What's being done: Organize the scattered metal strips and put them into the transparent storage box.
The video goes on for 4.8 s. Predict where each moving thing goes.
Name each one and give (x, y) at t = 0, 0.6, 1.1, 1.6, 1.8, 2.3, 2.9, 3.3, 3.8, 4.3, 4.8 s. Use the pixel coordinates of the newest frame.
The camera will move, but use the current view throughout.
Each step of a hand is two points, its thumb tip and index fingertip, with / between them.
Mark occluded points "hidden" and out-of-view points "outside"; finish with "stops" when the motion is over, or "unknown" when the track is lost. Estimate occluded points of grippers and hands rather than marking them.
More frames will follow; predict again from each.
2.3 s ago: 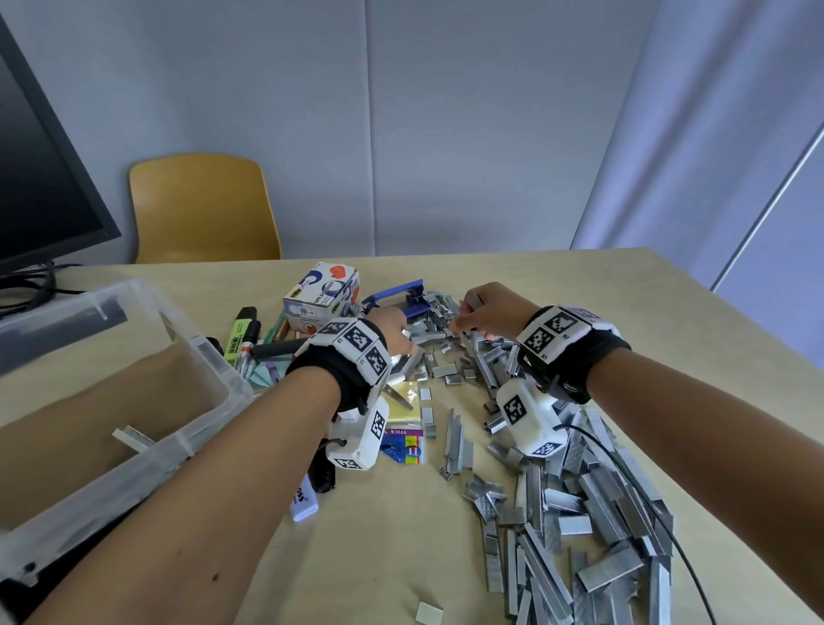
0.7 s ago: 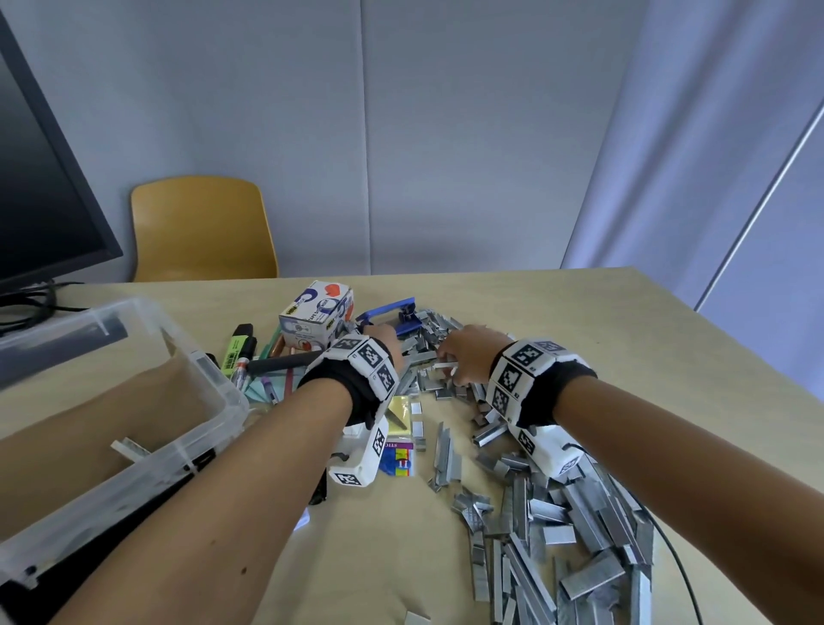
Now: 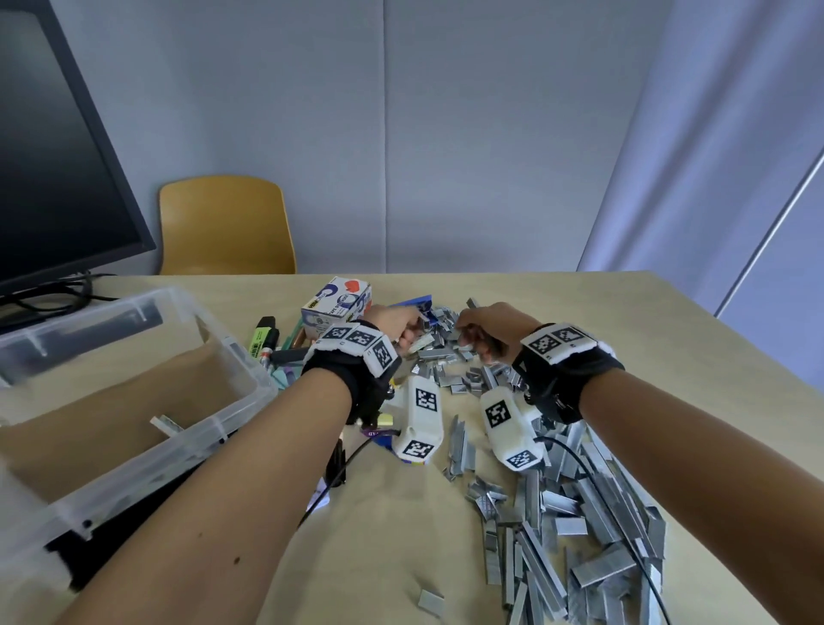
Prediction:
bunch of silver staple strips: (420, 340) (215, 227) (164, 410) hidden hidden hidden hidden hidden hidden hidden hidden
bunch of silver staple strips: (483, 327) (368, 295) (253, 305) (197, 332) hidden hidden hidden hidden hidden hidden hidden
left hand: (413, 325)/(417, 329) (234, 222)/(250, 225) (153, 378)/(153, 394) (82, 292)/(88, 297) (67, 319)/(58, 298) (167, 275)/(151, 261) (417, 295)/(405, 311) (423, 368)/(427, 380) (433, 383)/(423, 379) (433, 378)/(431, 368) (413, 343)/(413, 352)
right hand: (457, 327)/(459, 335) (332, 279)/(340, 280) (219, 293)/(218, 305) (152, 325)/(154, 327) (164, 370)/(147, 380) (206, 360)/(197, 377) (452, 372)/(450, 375) (446, 431)/(443, 429) (473, 389)/(468, 376) (452, 377)/(447, 371) (460, 375)/(458, 364)

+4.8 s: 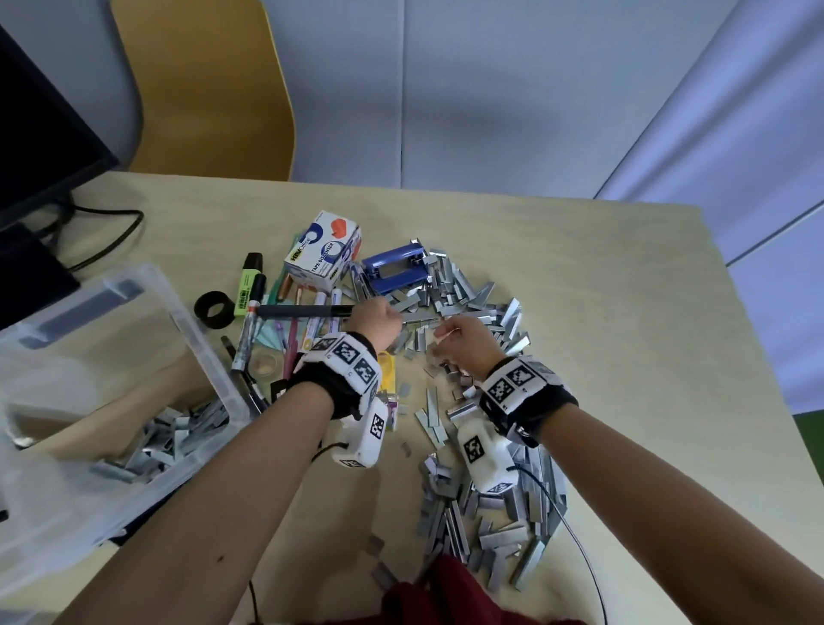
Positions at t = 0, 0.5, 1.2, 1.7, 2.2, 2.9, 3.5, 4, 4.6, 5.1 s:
bunch of silver staple strips: hidden hidden (368, 319) (249, 359) (71, 418) hidden hidden hidden hidden hidden
bunch of silver staple strips: (444, 336) (468, 347) (444, 345) (423, 343) (191, 375) hidden hidden hidden hidden hidden
bunch of silver staple strips: hidden hidden hidden hidden hidden hidden hidden hidden (494, 375) (498, 359)
left hand: (394, 312)/(393, 324) (403, 323)/(396, 338) (365, 302)/(377, 305) (331, 260)/(308, 288) (130, 400)/(113, 416) (110, 373)/(118, 386) (380, 374)/(374, 393) (432, 404)/(420, 389) (425, 379)/(432, 369) (423, 351)/(423, 371)
right hand: (436, 349)/(435, 339) (442, 330)/(452, 330) (431, 343)/(438, 350) (404, 318)/(419, 324) (161, 356)/(153, 343) (172, 407)/(151, 383) (447, 368)/(439, 364) (453, 409)/(448, 401) (488, 362)/(495, 363) (459, 349)/(468, 349)

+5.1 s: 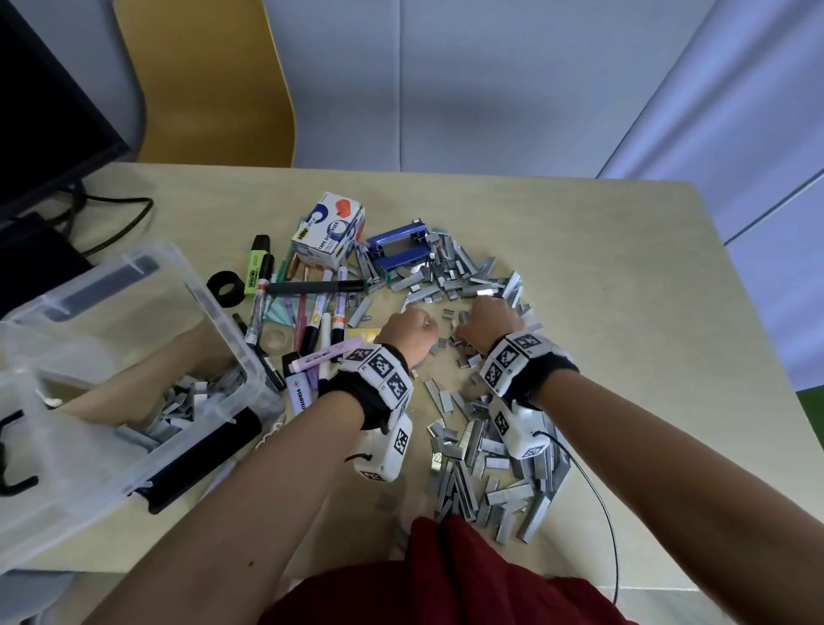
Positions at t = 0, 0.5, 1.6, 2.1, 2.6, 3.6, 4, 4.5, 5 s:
bunch of silver staple strips: hidden hidden (419, 302) hidden hidden hidden (132, 388) hidden hidden
bunch of silver staple strips: (501, 326) (505, 311) hidden hidden (510, 319) (291, 299) (203, 334) (163, 379) hidden
left hand: (428, 322)/(429, 341) (438, 345)/(462, 325) (437, 272)/(440, 298) (440, 325)/(442, 309) (444, 302)/(438, 318) (224, 239)/(192, 265) (177, 393)/(158, 404) (143, 267)/(168, 223) (158, 264)/(180, 234)
right hand: (462, 321)/(471, 320) (500, 307)/(505, 307) (480, 335)/(485, 328) (478, 334)/(482, 334) (496, 300)/(503, 312) (258, 267)/(262, 290) (181, 301)/(173, 320) (145, 384)/(162, 377) (164, 375)/(173, 379)

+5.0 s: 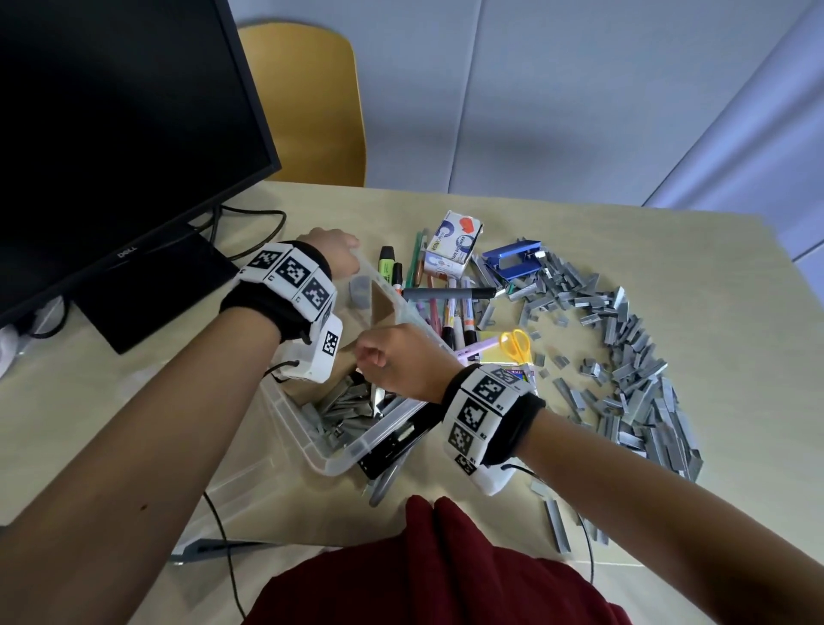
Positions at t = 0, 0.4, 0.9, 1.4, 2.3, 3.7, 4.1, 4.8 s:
bunch of silver staple strips: hidden hidden hidden hidden hidden (515, 380) (518, 364) (522, 350)
left hand: (347, 263)/(353, 239) (459, 242)/(456, 246) (532, 357)/(536, 368) (537, 360)/(542, 362) (513, 346)/(525, 356) (516, 356)/(536, 366) (517, 336)/(535, 348) (517, 328)/(541, 336)
right hand: (365, 357)/(368, 362) (514, 312)/(508, 314) (582, 368)/(564, 355) (576, 359)/(565, 359) (541, 348)/(539, 349) (546, 359)/(546, 353) (535, 326)/(529, 317) (554, 321)/(546, 320)

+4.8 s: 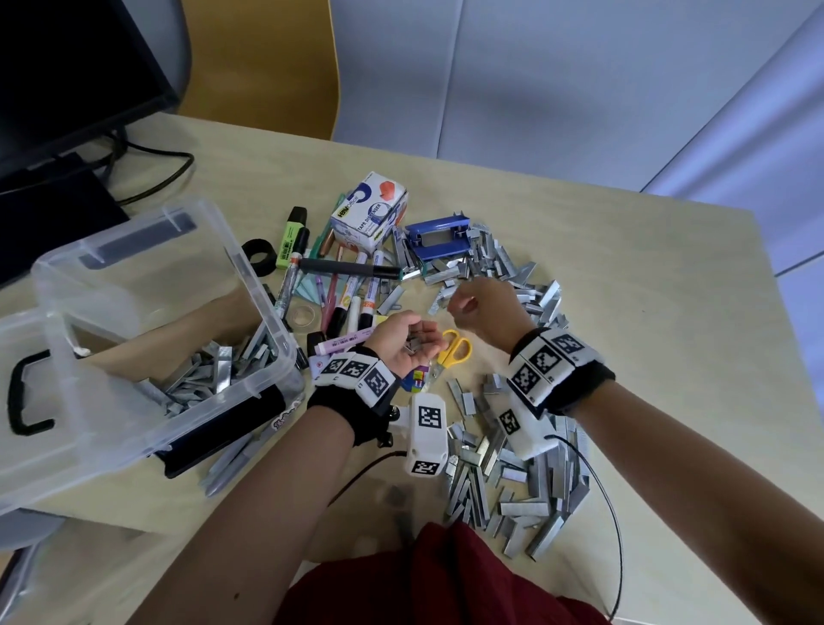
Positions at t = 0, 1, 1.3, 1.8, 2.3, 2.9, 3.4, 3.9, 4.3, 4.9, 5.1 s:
left hand: (418, 317)/(435, 330) (425, 318)/(443, 330) (433, 307)/(447, 314) (425, 315)/(430, 326) (425, 308)/(441, 319) (414, 296)/(428, 318) (415, 300)/(433, 320) (413, 302)/(427, 319) (422, 298)/(435, 314) (476, 285)/(455, 304) (472, 286)/(451, 281)
right hand: (459, 315)/(451, 312) (464, 309)/(465, 299) (433, 340)/(428, 326) (460, 320)/(449, 302) (452, 305)/(449, 302) (474, 309)/(464, 302) (460, 326)/(459, 320) (493, 297)/(492, 297) (495, 304)/(515, 279) (498, 306)/(503, 302) (508, 277)/(512, 298)

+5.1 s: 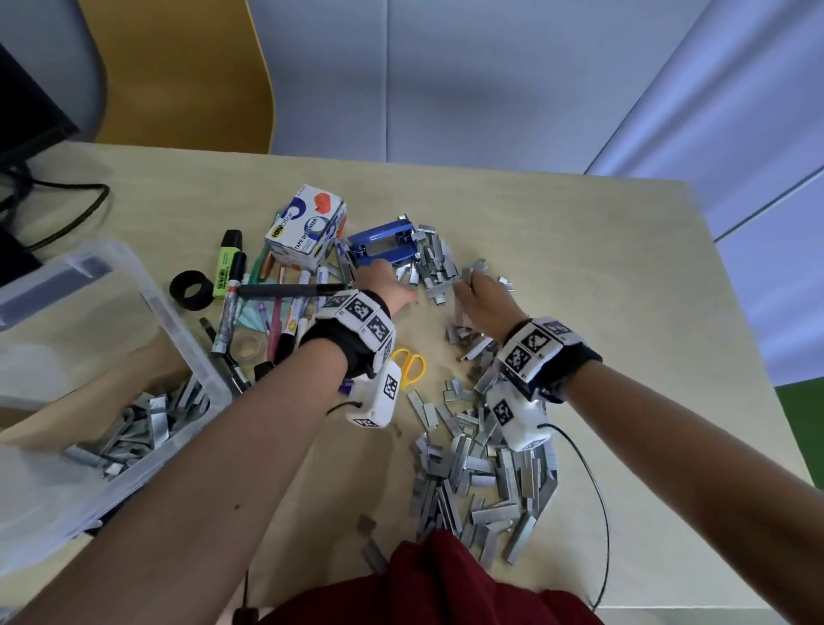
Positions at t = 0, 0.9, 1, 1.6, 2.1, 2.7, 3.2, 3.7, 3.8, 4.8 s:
bunch of silver staple strips: hidden (407, 289) (398, 283) (121, 283) (111, 415) hidden hidden hidden hidden hidden
bunch of silver staple strips: hidden (474, 310) (469, 316) (346, 296) (158, 337) hidden hidden hidden hidden hidden
small bunch of silver staple strips: hidden hidden hidden hidden hidden hidden hidden (421, 521) (421, 537) (367, 440)
left hand: (421, 292)/(398, 291) (412, 270)/(410, 281) (411, 258)/(417, 273) (152, 235)/(136, 268) (134, 391)/(117, 407) (95, 325)/(119, 291) (241, 374)/(265, 375) (361, 500)/(376, 487) (369, 516)/(382, 486) (341, 390)/(384, 416)
right hand: (456, 279)/(463, 300) (461, 286)/(472, 308) (452, 298)/(473, 314) (326, 273)/(326, 288) (138, 339)/(143, 352) (145, 387)/(145, 374) (342, 385)/(332, 383) (406, 551)/(398, 521) (409, 566)/(400, 530) (370, 427)/(375, 423)

